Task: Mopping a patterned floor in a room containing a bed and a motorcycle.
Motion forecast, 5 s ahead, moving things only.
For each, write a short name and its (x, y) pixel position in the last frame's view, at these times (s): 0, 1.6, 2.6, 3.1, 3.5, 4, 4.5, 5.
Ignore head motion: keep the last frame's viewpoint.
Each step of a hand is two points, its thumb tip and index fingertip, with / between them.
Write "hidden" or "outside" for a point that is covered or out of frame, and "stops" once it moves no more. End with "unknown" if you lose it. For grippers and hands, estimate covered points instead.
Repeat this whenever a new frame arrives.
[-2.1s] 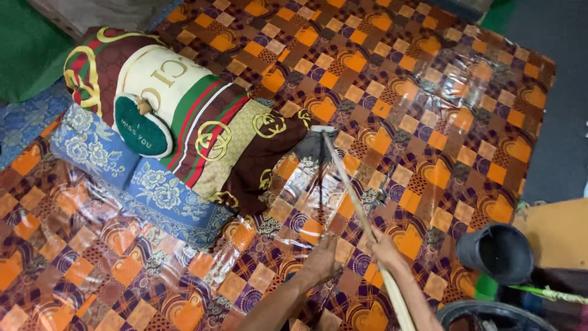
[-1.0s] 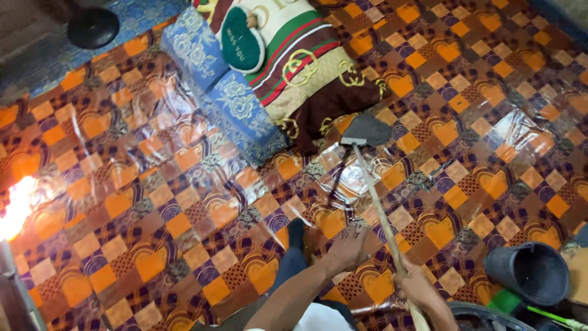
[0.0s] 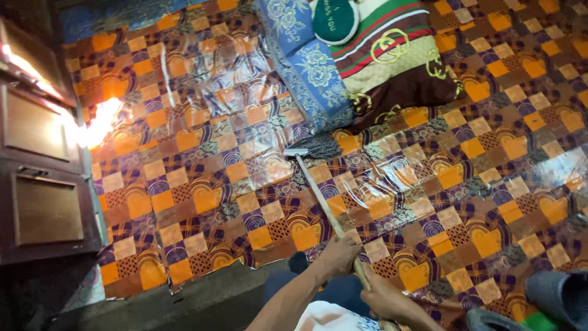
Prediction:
wooden-handled string mop: (325, 208) (356, 191) (302, 113) (282, 71) (273, 44) (252, 5) outside outside
left hand: (354, 267)/(355, 256) (420, 262)/(410, 255) (303, 164)/(303, 141) (288, 110)/(286, 89) (289, 75)/(292, 57) (268, 36)/(269, 19) (238, 1)/outside outside

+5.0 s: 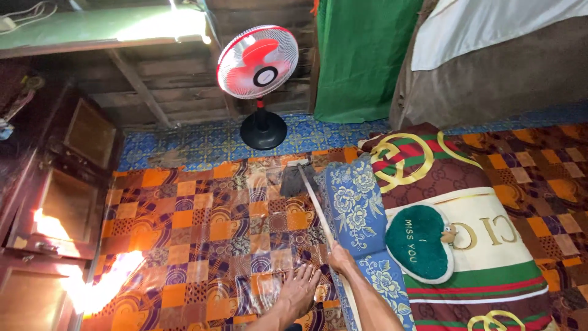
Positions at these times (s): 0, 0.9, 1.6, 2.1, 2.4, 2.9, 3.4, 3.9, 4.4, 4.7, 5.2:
wooden-handled string mop: (322, 219) (333, 325) outside outside outside outside outside outside outside outside outside
left hand: (304, 295)/(316, 270) outside outside outside outside outside outside outside outside outside outside
right hand: (330, 252)/(334, 243) outside outside outside outside outside outside outside outside outside outside

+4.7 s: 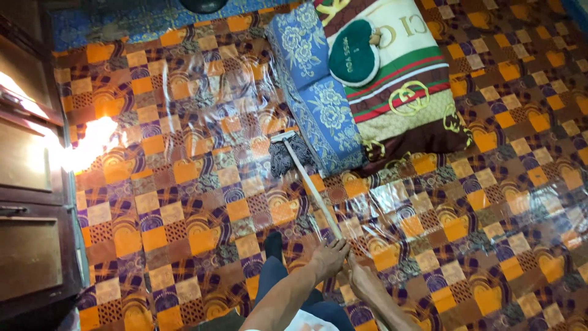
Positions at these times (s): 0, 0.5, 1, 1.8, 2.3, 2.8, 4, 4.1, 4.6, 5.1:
wooden-handled string mop: (321, 204) (303, 152) (292, 104) (281, 39) (262, 10) outside (264, 19) (268, 30) (269, 56) (280, 89)
left hand: (342, 265)/(349, 242) (313, 211)/(321, 190) (302, 154)/(306, 134) (297, 74)/(296, 61) (262, 34)/(265, 21) (224, 2)/outside (263, 47)/(264, 31) (267, 57)/(269, 42) (267, 90)/(270, 73) (266, 137)/(273, 115)
right hand: (351, 272)/(353, 250) (326, 202)/(328, 189) (308, 138)/(310, 136) (296, 61)/(299, 63) (273, 32)/(276, 30) (251, 0)/(256, 2) (282, 43)/(282, 40) (285, 53)/(285, 48) (295, 87)/(295, 82) (298, 127)/(303, 121)

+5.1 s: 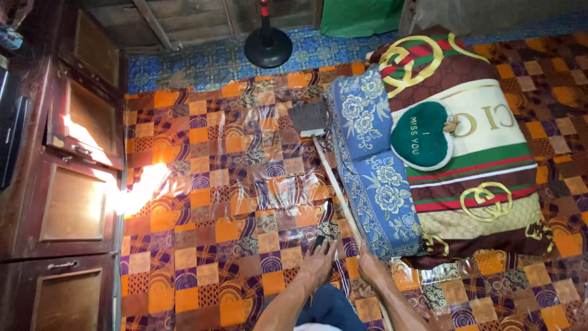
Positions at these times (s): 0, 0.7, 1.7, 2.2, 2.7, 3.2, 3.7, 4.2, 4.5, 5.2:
wooden-handled string mop: (342, 200) (357, 273) outside outside outside outside (326, 268) (311, 199) (303, 164) (278, 101)
left hand: (323, 270)/(333, 240) outside/(367, 328) outside unknown
right hand: (361, 257)/(365, 242) outside outside unknown

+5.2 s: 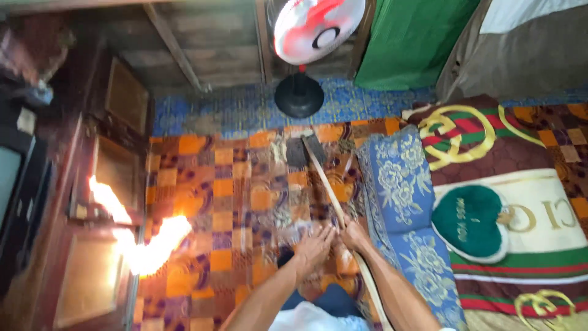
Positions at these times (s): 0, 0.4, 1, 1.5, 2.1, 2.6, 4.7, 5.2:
wooden-handled string mop: (332, 195) (322, 169) (326, 186) (338, 263) (324, 324) outside outside outside
left hand: (323, 257)/(333, 230) (304, 220)/(316, 198) (306, 245)/(318, 221) outside/(339, 304) outside outside outside outside
right hand: (340, 231)/(342, 221) (327, 199)/(329, 190) (337, 225)/(334, 210) outside/(354, 305) outside outside unknown

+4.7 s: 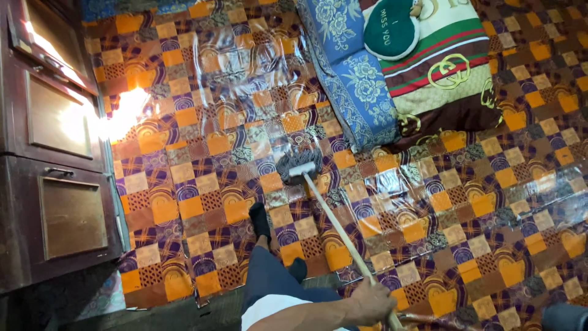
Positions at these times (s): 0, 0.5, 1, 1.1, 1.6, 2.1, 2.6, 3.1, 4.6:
wooden-handled string mop: (337, 226) (307, 182) (291, 127) (288, 115) (276, 58) (264, 21) outside outside (253, 41)
left hand: (384, 319)/(386, 311) (328, 236)/(330, 229) (296, 187)/(299, 174) (290, 172)/(292, 163) (272, 112)/(275, 103) (260, 67)/(267, 60) (240, 24)/(247, 12) outside (273, 94)/(279, 76)

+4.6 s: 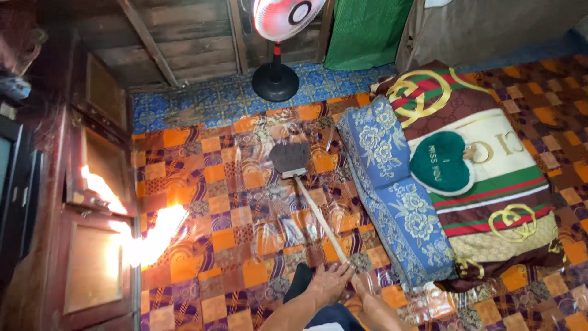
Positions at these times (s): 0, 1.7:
wooden-handled string mop: (324, 224) outside
left hand: (345, 295)/(352, 267) outside

